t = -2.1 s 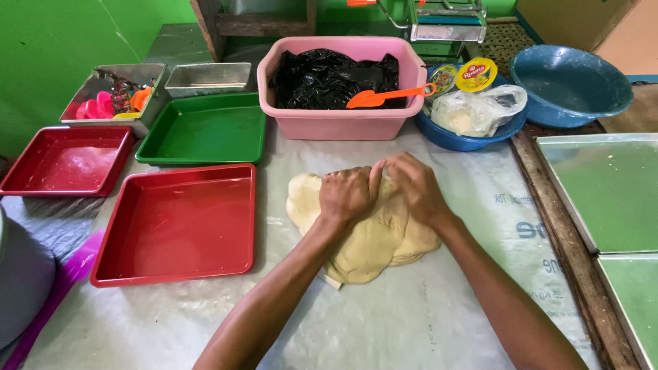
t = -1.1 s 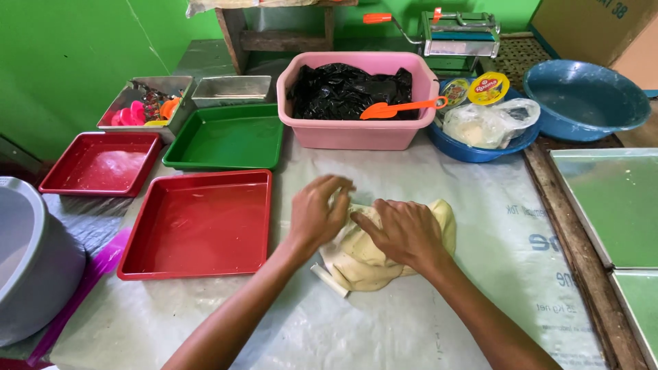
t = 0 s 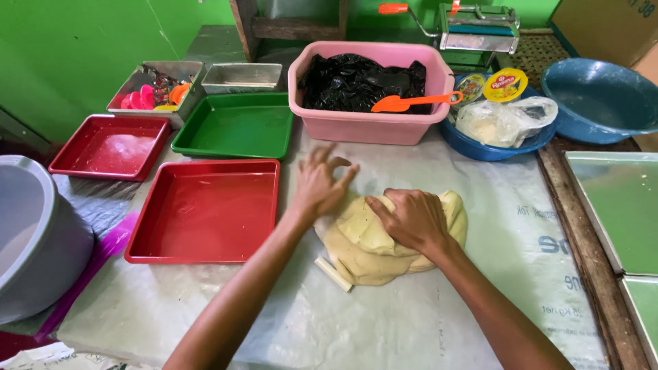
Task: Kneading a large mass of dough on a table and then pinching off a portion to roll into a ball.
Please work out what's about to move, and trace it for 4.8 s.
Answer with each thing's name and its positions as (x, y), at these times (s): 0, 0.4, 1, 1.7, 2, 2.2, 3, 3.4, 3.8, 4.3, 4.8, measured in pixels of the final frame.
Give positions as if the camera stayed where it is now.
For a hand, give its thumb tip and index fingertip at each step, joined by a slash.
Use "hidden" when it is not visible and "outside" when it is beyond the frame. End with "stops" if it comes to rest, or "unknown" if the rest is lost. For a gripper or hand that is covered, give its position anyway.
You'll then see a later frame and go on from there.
large mass of pale yellow dough: (389, 238) (385, 236) (382, 236) (404, 244) (401, 241) (396, 239) (398, 236) (400, 228) (422, 235) (422, 229) (424, 227)
left hand: (355, 167)/(350, 166) (349, 209)/(325, 186) (336, 197)/(317, 194) (372, 202)/(360, 185) (363, 206)/(350, 180) (351, 192)/(354, 190) (345, 198)/(346, 224) (370, 190)/(362, 198) (471, 209)/(443, 177) (494, 245)/(469, 211) (451, 261)/(444, 269)
right hand: (370, 201)/(396, 212) (367, 204)/(377, 195) (371, 199)/(382, 199) (359, 191)/(366, 193) (352, 178)/(371, 193) (353, 187)/(364, 189) (374, 184)/(377, 199) (386, 162)/(374, 163) (451, 128)/(434, 132) (413, 175)/(410, 173) (394, 178)/(396, 185)

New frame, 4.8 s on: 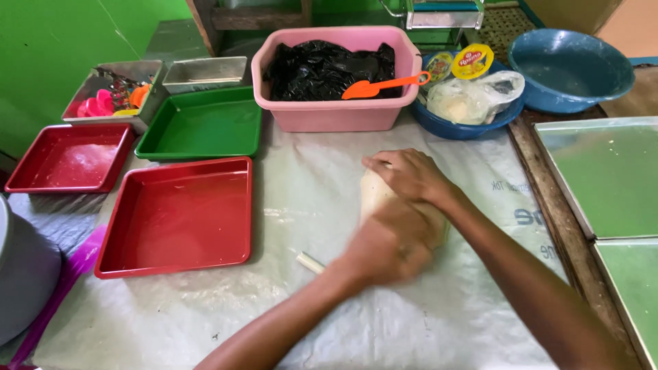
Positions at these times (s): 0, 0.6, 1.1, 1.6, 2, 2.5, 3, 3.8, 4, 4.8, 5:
large mass of pale yellow dough: (399, 211) (414, 212) (415, 210) (406, 213) (402, 215) (407, 215) (405, 215) (402, 212) (400, 214) (397, 219) (394, 222)
left hand: (426, 242)/(420, 250) (401, 194)/(385, 167) (454, 220)/(407, 165) (447, 238)/(403, 164) (432, 230)/(399, 172) (383, 194)/(380, 166) (442, 235)/(422, 184) (457, 160)/(449, 153) (446, 170)/(434, 177) (414, 168)/(423, 151) (403, 146)/(417, 135)
right hand: (367, 164)/(371, 171) (380, 140)/(374, 160) (437, 109)/(409, 120) (388, 147)/(377, 148) (381, 156)/(374, 146) (436, 149)/(428, 147) (429, 168)/(440, 173) (456, 173)/(438, 165) (460, 177)/(448, 165) (427, 144)/(416, 136) (399, 146)/(419, 128)

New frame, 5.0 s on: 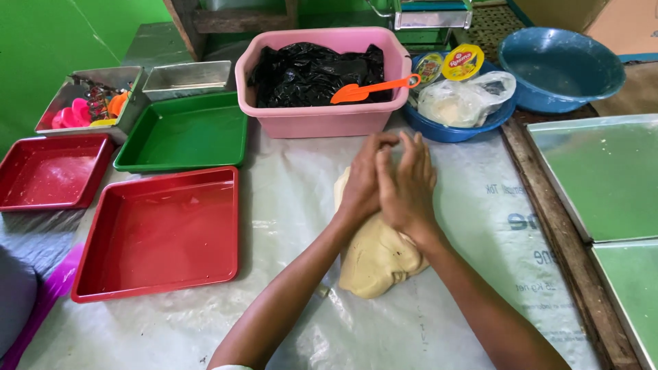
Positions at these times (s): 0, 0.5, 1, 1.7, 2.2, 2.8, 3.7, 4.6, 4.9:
large mass of pale yellow dough: (380, 230) (372, 225) (386, 226) (375, 227) (370, 224) (384, 222) (378, 228) (372, 211) (373, 213)
left hand: (385, 152)/(398, 140) (321, 107)/(341, 108) (376, 163)/(387, 150) (408, 190)/(415, 185) (357, 177)/(358, 164) (323, 258)/(347, 209) (370, 308)/(378, 238) (359, 223)/(356, 204) (317, 209)/(324, 189)
right hand: (381, 152)/(401, 132) (326, 192)/(351, 154) (420, 151)/(406, 136) (419, 198)/(411, 188) (358, 205)/(361, 160) (363, 211)/(359, 175) (381, 198)/(364, 180) (329, 231)/(344, 180) (333, 210)/(344, 180)

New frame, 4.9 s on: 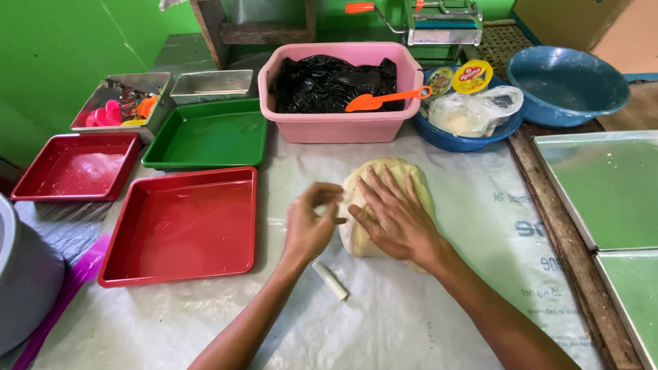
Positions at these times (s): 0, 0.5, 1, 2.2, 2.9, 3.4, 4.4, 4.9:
left hand: (333, 207)/(340, 189) (394, 192)/(376, 154) (393, 213)/(374, 174) (382, 241)/(385, 214) (415, 294)/(389, 217) (380, 262)/(378, 245) (367, 170)/(354, 147) (371, 172)/(362, 163)
right hand: (349, 208)/(359, 181) (391, 193)/(372, 169) (389, 211)/(382, 175) (368, 272)/(394, 214) (381, 234)/(369, 200) (367, 241)/(363, 207) (391, 192)/(379, 185) (370, 148)/(377, 162)

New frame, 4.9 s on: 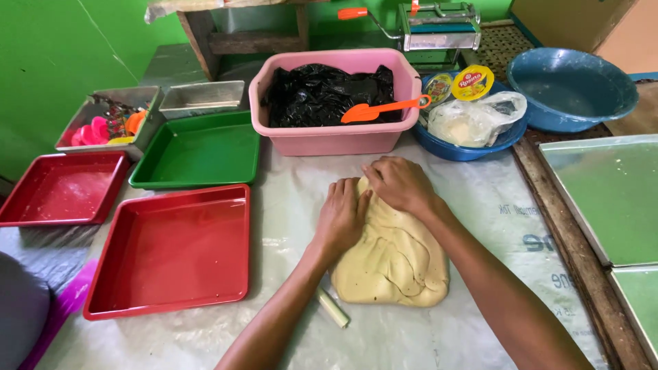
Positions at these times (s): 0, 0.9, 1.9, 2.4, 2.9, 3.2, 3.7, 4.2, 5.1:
left hand: (370, 194)/(360, 183) (363, 167)/(354, 180) (379, 202)/(384, 185) (399, 228)/(390, 188) (370, 218)/(352, 187) (361, 217)/(351, 182) (350, 204)/(349, 182) (345, 185)/(336, 191) (347, 181)/(336, 195)
right hand: (368, 168)/(375, 182) (376, 154)/(376, 162) (409, 167)/(400, 153) (374, 244)/(394, 196) (370, 248)/(391, 206) (359, 210)/(378, 181) (352, 188)/(359, 178) (354, 190)/(358, 180) (364, 180)/(357, 173)

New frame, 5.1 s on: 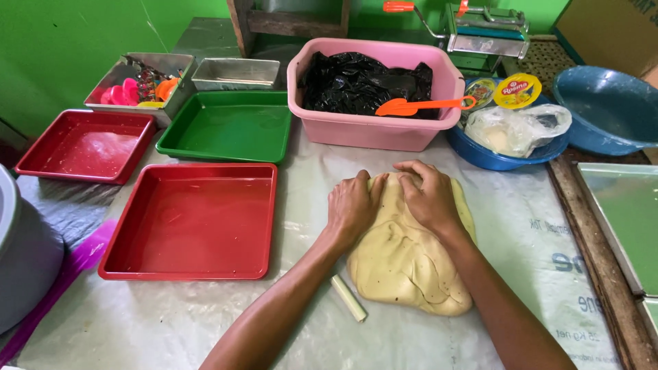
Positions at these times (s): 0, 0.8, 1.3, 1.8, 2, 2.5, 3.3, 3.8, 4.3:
large mass of pale yellow dough: (410, 243) (417, 242) (420, 244) (420, 246) (423, 248) (426, 243) (469, 210) (415, 241) (418, 260)
left hand: (384, 177)/(368, 191) (396, 186)/(376, 204) (402, 211)/(396, 188) (394, 239)/(401, 213) (391, 253)/(380, 169) (400, 242)/(390, 220) (435, 227)/(424, 190) (344, 298)/(377, 243) outside/(355, 346)
right hand: (401, 179)/(395, 171) (446, 180)/(461, 167) (430, 176)/(443, 191) (450, 231)/(441, 195) (453, 233)/(445, 199) (446, 219)/(450, 196) (509, 197)/(498, 153) (455, 283)/(426, 251) outside/(437, 293)

